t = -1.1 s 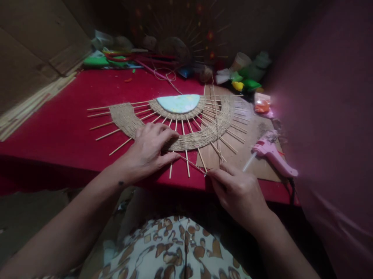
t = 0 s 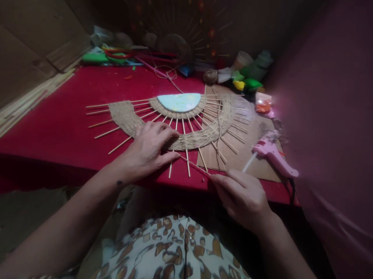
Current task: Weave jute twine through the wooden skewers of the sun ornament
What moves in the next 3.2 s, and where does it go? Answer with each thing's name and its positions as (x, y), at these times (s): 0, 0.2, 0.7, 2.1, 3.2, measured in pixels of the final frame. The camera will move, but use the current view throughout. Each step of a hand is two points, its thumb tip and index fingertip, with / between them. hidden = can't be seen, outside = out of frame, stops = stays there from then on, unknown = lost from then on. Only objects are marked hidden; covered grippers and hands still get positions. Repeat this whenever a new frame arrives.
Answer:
jute twine strand: (210, 175) (210, 174) (215, 145) (209, 143) (222, 165)
white glue stick: (249, 162) (249, 162) (229, 196) stops
left hand: (179, 154)/(177, 139) (179, 154)/(177, 139) (178, 153)/(177, 139) (182, 146)/(182, 133) (179, 145)/(178, 134)
right hand: (219, 183)/(211, 181) (217, 180)/(211, 183) (220, 147)/(217, 151) (214, 145)/(210, 146) (228, 163)/(227, 171)

